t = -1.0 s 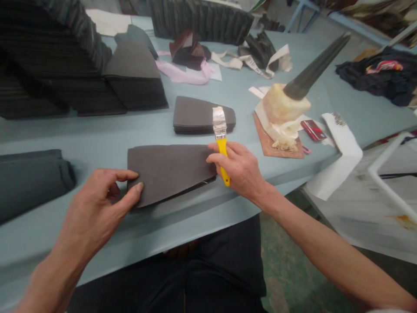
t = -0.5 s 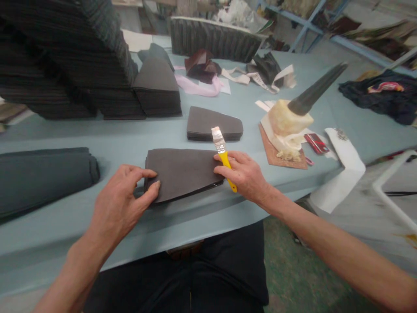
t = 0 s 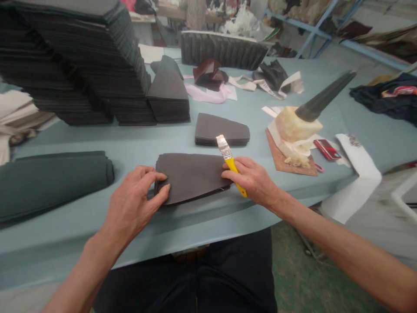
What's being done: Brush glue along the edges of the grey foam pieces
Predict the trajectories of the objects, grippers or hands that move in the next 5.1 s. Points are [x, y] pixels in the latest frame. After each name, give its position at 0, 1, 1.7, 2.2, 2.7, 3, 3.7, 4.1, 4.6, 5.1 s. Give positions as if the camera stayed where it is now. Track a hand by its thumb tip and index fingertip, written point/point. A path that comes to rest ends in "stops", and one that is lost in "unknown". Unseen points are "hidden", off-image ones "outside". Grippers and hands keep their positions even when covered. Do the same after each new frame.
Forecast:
yellow-handled glue brush: [231, 164] [235, 156] [235, 154] [231, 154] [231, 153] [222, 154] [221, 158] [222, 159] [221, 157] [210, 157]
left hand: [165, 185]/[164, 181] [188, 172]/[186, 168] [190, 171]/[194, 166] [191, 172]/[198, 167] [193, 175]/[203, 171] [194, 173]/[204, 171] [189, 173]/[197, 166] stops
right hand: [229, 174]/[222, 176] [218, 169]/[225, 171] [218, 167]/[225, 168] [215, 168]/[222, 167] [216, 167]/[223, 167] [212, 170]/[214, 169] [209, 171]/[212, 171] [210, 170]/[212, 169] [210, 169]/[210, 169] [194, 176]/[197, 165]

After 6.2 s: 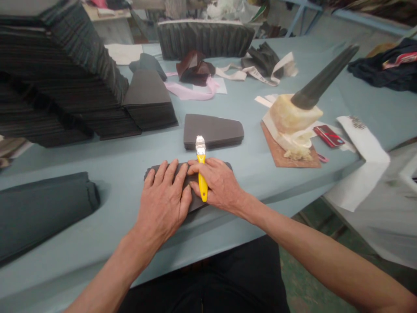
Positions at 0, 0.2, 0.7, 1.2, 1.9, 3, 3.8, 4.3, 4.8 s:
yellow-handled glue brush: [202, 167] [203, 167] [205, 168] [204, 170] [201, 166] [252, 142] [228, 130] [199, 130] [189, 138]
left hand: [187, 186]/[186, 167] [187, 186]/[186, 167] [189, 188]/[188, 168] [190, 190]/[187, 169] [182, 186]/[182, 169] [183, 185]/[181, 168] [193, 189]/[186, 165] [176, 180]/[206, 166] [196, 213]/[217, 185]
right hand: [192, 183]/[189, 176] [192, 183]/[189, 175] [194, 184]/[189, 177] [195, 184]/[192, 178] [194, 182]/[189, 175] [245, 136]/[232, 139] [261, 130]/[252, 123] [238, 134]/[228, 122] [225, 140]/[219, 132]

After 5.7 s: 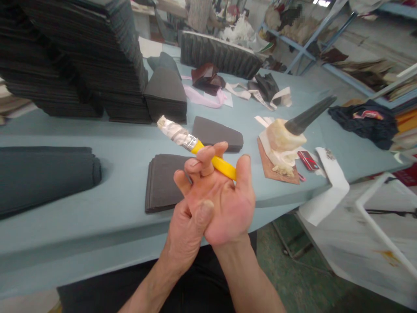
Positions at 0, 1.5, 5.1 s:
yellow-handled glue brush: [199, 149] [200, 186] [263, 167]
left hand: [203, 205]/[218, 199] [176, 249]/[166, 270] unknown
right hand: [243, 153]/[223, 149] [246, 180]/[229, 185] [278, 159]/[262, 165]

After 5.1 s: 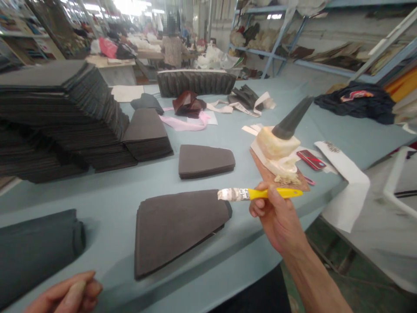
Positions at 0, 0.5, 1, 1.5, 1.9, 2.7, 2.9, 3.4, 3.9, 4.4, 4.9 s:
yellow-handled glue brush: [259, 194] [272, 193] [267, 176] [238, 141] [224, 145] [202, 157] [204, 157] [204, 154] [224, 151] [247, 146] [255, 135]
right hand: [271, 185]/[258, 189] [283, 182]/[270, 189] [273, 164]/[260, 171] [235, 131]/[232, 141] [220, 135]/[220, 145] [190, 153]/[196, 159] [192, 154]/[198, 160] [195, 152]/[198, 158] [213, 150]/[216, 156] [238, 144]/[244, 151] [247, 135]/[247, 140]

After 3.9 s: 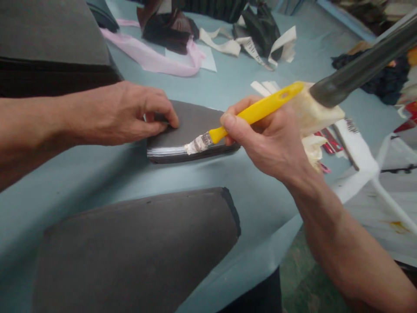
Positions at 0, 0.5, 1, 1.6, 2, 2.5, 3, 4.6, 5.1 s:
yellow-handled glue brush: [241, 119] [278, 114] [312, 89] [201, 51] [176, 60] [202, 69] [241, 82] [272, 101] [303, 109]
left hand: [162, 127]/[173, 127] [175, 125]/[167, 128] [171, 118]/[170, 130] [158, 128]/[172, 141] [155, 135]/[172, 144] [157, 132]/[171, 143] [163, 132]/[172, 142] [174, 158]/[168, 133] [171, 154]/[168, 133]
right hand: [217, 115]/[222, 130] [260, 109]/[269, 124] [289, 89]/[288, 100] [182, 22]/[190, 63] [156, 47]/[169, 71] [187, 67]/[192, 81] [227, 80]/[228, 92] [263, 97]/[257, 105] [287, 102]/[280, 112]

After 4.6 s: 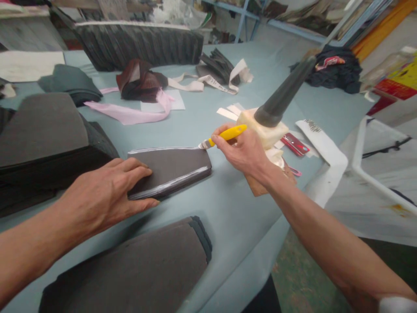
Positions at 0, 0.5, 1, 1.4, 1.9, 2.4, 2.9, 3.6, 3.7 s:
yellow-handled glue brush: [222, 137] [237, 147] [279, 189] [281, 208] [288, 223] [288, 229] [286, 232] [281, 220] [283, 219]
grey tapered foam piece: [169, 169] [169, 169] [169, 169] [169, 169] [169, 169] [169, 169] [168, 166] [166, 156] [167, 157]
right hand: [213, 137]/[213, 141] [223, 145]/[224, 150] [263, 183]/[262, 187] [267, 202]/[263, 204] [279, 218]/[269, 216] [281, 225]/[269, 222] [280, 229]/[268, 224] [285, 214]/[273, 211] [289, 214]/[275, 210]

